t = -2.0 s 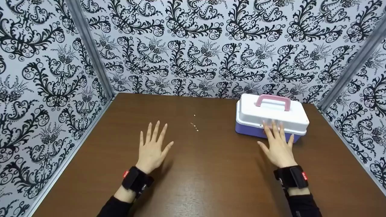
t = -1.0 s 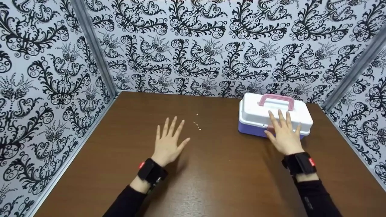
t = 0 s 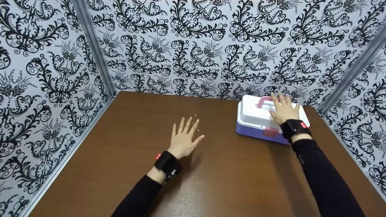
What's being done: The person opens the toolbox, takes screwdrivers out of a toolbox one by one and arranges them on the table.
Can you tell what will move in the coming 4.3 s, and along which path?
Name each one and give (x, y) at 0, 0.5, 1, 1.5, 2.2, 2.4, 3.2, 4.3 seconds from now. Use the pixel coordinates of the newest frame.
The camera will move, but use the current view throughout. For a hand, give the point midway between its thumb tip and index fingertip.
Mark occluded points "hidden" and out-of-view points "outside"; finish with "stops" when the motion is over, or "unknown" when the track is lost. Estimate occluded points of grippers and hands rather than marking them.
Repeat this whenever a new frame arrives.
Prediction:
white and purple toolbox with pink handle: (272, 119) (272, 119) (271, 118) (264, 121) (248, 126) (243, 127) (222, 133) (223, 133)
right hand: (272, 104) (279, 101) (278, 103) (271, 105) (253, 110) (248, 112) (224, 117) (219, 149)

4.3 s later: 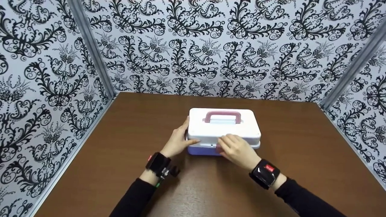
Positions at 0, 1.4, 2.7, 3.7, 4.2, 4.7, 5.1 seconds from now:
left hand: (196, 129) (196, 129) (196, 129) (196, 129) (191, 119) (193, 109) (196, 113)
right hand: (220, 148) (221, 150) (220, 158) (242, 147) (260, 142) (257, 144) (256, 142)

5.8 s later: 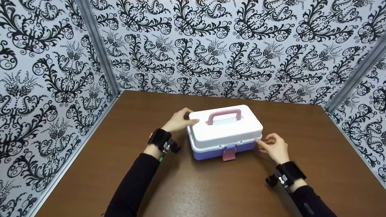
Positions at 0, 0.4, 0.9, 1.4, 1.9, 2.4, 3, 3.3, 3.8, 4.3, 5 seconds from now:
white and purple toolbox with pink handle: (224, 133) (221, 132) (215, 132) (213, 133) (215, 134) (215, 134) (216, 135) (216, 135) (213, 133) (211, 131) (201, 131)
left hand: (197, 119) (196, 122) (196, 131) (199, 136) (204, 142) (210, 116) (219, 117) (218, 117) (203, 111) (183, 111) (161, 116)
right hand: (261, 141) (254, 133) (241, 130) (235, 129) (232, 125) (230, 126) (232, 127) stops

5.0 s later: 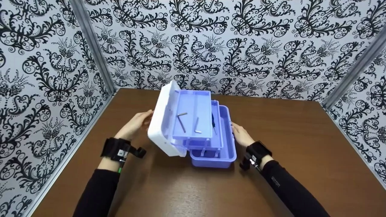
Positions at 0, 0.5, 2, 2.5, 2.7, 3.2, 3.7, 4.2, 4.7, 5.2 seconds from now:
white and purple toolbox with pink handle: (199, 130) (193, 130) (191, 132) stops
small black-handled screwdriver: (213, 123) (213, 123) (213, 123) (213, 123) (213, 123) (213, 123) (213, 123) (213, 123) (203, 127) (202, 126)
left hand: (158, 114) (155, 120) (150, 132) (149, 122) (152, 125) stops
right hand: (232, 126) (232, 126) (231, 126) (232, 126) (231, 126) (231, 126) (227, 117) (202, 120) (201, 122) (200, 122)

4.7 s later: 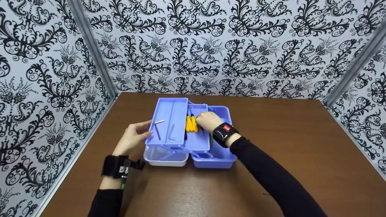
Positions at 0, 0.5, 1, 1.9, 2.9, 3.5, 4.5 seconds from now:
small black-handled screwdriver: (201, 128) (200, 126) (202, 120) (230, 108) (249, 133) (252, 133) hidden
right hand: (202, 123) (201, 124) (208, 118) (232, 116) (250, 135) (254, 138) (255, 127)

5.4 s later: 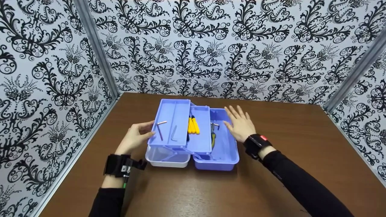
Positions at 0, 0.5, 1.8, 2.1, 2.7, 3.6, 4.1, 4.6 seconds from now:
yellow-handled screwdriver: (195, 122) (195, 122) (195, 121) (197, 119) (214, 113) (251, 123) (260, 136) (260, 138)
right hand: (226, 116) (203, 118) (199, 126) (203, 125) (220, 123) (255, 135) (263, 144) (262, 146)

